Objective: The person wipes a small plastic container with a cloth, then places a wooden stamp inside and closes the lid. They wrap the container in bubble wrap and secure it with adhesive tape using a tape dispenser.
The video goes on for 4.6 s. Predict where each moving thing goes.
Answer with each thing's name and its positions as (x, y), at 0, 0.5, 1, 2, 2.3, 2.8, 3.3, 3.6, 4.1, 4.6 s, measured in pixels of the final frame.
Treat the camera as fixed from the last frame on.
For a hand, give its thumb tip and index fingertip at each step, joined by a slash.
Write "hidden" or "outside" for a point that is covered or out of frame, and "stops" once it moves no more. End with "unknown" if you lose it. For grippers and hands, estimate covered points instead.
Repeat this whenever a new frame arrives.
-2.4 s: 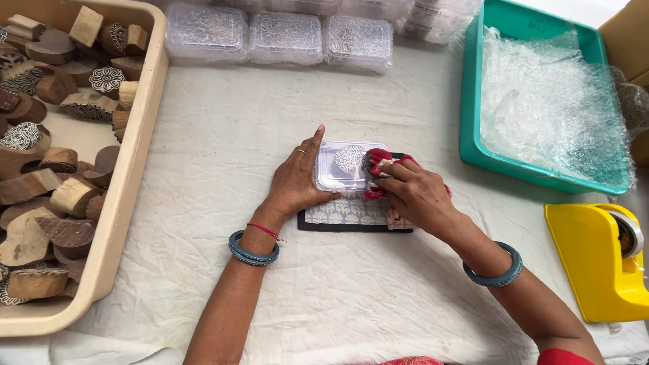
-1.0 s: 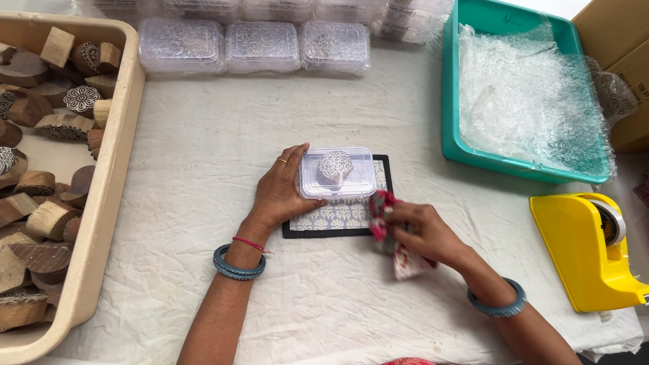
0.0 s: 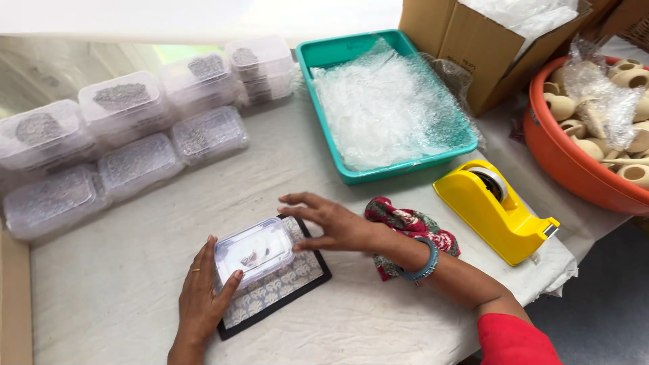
bubble wrap sheet: (421, 101) (421, 101) (426, 77) (239, 244) (245, 240) (244, 225) (248, 216) (251, 230) (249, 241) (259, 240)
left hand: (243, 271)/(212, 235) (240, 269)/(211, 235) (242, 268)/(212, 234) (197, 282)/(172, 256) (184, 284)/(152, 257) (179, 288)/(144, 260) (185, 289)/(186, 266) (195, 316)/(199, 284) (177, 315)/(178, 278) (194, 308)/(155, 279)
right hand: (296, 253)/(278, 212) (408, 86)/(412, 73) (434, 41)/(437, 48) (270, 212)/(261, 196) (312, 200)/(316, 172) (323, 206)/(308, 161) (321, 193)/(317, 158) (325, 227)/(306, 191) (274, 181)/(273, 165) (277, 158)/(284, 158)

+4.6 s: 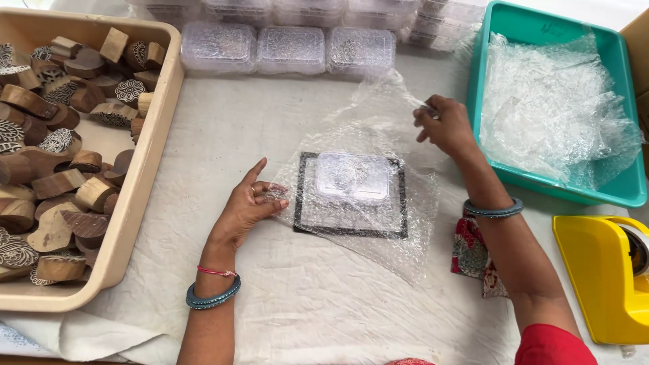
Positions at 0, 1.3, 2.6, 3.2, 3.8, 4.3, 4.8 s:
bubble wrap sheet: (360, 177) (356, 182) (325, 192) (352, 188) (346, 189) (349, 186) (351, 190)
left hand: (283, 201)/(262, 161) (276, 139)/(255, 128) (261, 199)/(242, 171) (283, 203)/(278, 191) (279, 171)/(276, 148) (357, 214)/(355, 145) (336, 212)/(340, 142)
right hand: (413, 112)/(418, 115) (437, 169)/(439, 166) (395, 182)/(407, 151) (402, 170)/(411, 145) (397, 192)/(385, 146) (355, 207)/(361, 151) (367, 215)/(376, 147)

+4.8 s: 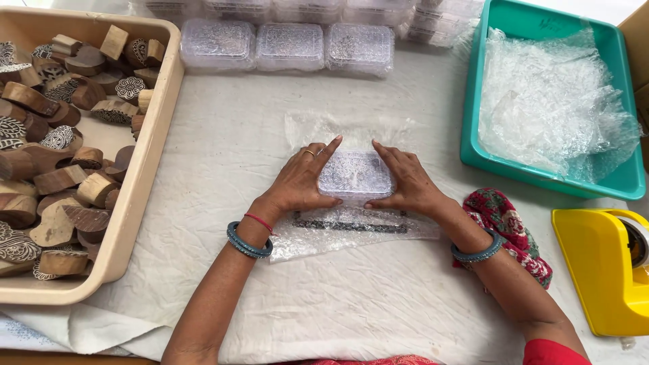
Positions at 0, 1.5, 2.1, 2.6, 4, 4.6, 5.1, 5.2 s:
left hand: (337, 206)/(340, 137) (324, 221)/(283, 174) (290, 222)/(285, 195) (297, 195)/(302, 175) (342, 173)/(332, 163) (345, 164)/(333, 174) (346, 159)/(325, 172) (339, 157)/(325, 169)
right hand: (368, 209)/(376, 141) (361, 227)/(352, 180) (365, 256)/(351, 193) (365, 228)/(352, 208) (374, 225)/(398, 158) (451, 161)/(459, 145) (348, 201)/(342, 168) (349, 201)/(343, 168)

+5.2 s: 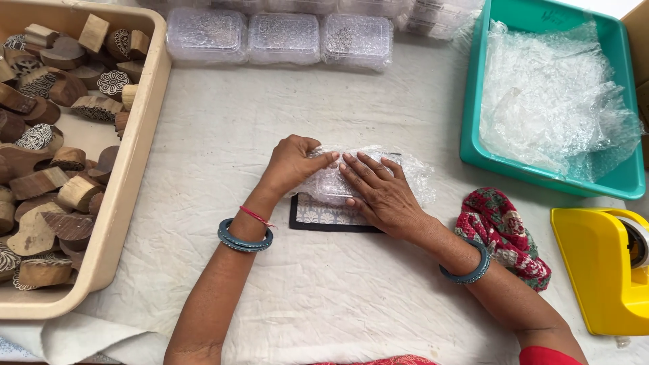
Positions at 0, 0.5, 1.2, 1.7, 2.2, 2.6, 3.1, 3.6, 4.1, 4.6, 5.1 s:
left hand: (338, 155)/(323, 166) (306, 143)/(296, 119) (335, 148)/(334, 148) (315, 102)/(308, 103) (344, 148)/(342, 146) (343, 145)/(353, 148) (344, 209)/(342, 173) (333, 170)/(321, 169) (317, 162)/(301, 166) (281, 137)/(266, 146) (359, 187)/(358, 159)
right hand: (347, 200)/(342, 165) (367, 172)/(359, 147) (364, 173)/(363, 159) (366, 175)/(361, 160) (360, 181)/(367, 154) (356, 185)/(364, 155) (365, 189)/(371, 182) (355, 165)/(365, 162) (354, 169)/(370, 166) (363, 160)/(371, 154) (395, 157)/(395, 146)

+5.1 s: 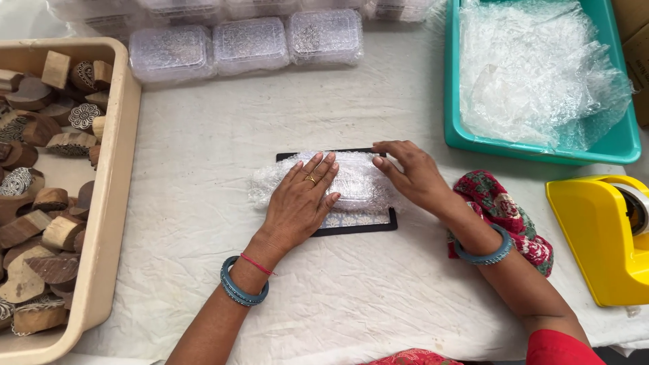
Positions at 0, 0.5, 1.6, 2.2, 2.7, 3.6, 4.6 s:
left hand: (340, 194)/(337, 165) (341, 198)/(340, 169) (338, 197)/(338, 168) (326, 184)/(318, 152) (294, 162)/(296, 156) (329, 198)/(323, 169) (329, 195)/(328, 172)
right hand: (373, 160)/(372, 148) (417, 165)/(417, 156) (485, 248)/(499, 252) (349, 185)/(350, 163) (361, 184)/(332, 181) (360, 182)/(334, 180) (374, 211)/(374, 178)

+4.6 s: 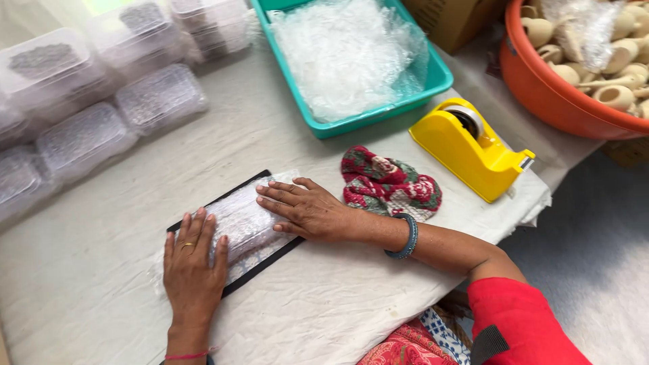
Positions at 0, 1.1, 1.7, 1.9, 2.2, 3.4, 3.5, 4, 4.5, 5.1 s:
strip of clear adhesive tape: hidden (529, 148) (527, 174) (541, 172) hidden (226, 203) (227, 203) (240, 206) hidden hidden
left hand: (226, 239)/(214, 217) (215, 238)/(202, 221) (217, 237)/(205, 218) (223, 233)/(212, 212) (227, 235)/(213, 215) (228, 235)/(210, 214) (228, 235)/(209, 212) (227, 234)/(212, 209) (224, 236)/(210, 211) (235, 231)/(219, 205)
right hand: (276, 229)/(260, 200) (535, 140)/(538, 143) (535, 170)/(528, 172) (547, 169)/(546, 170) unknown

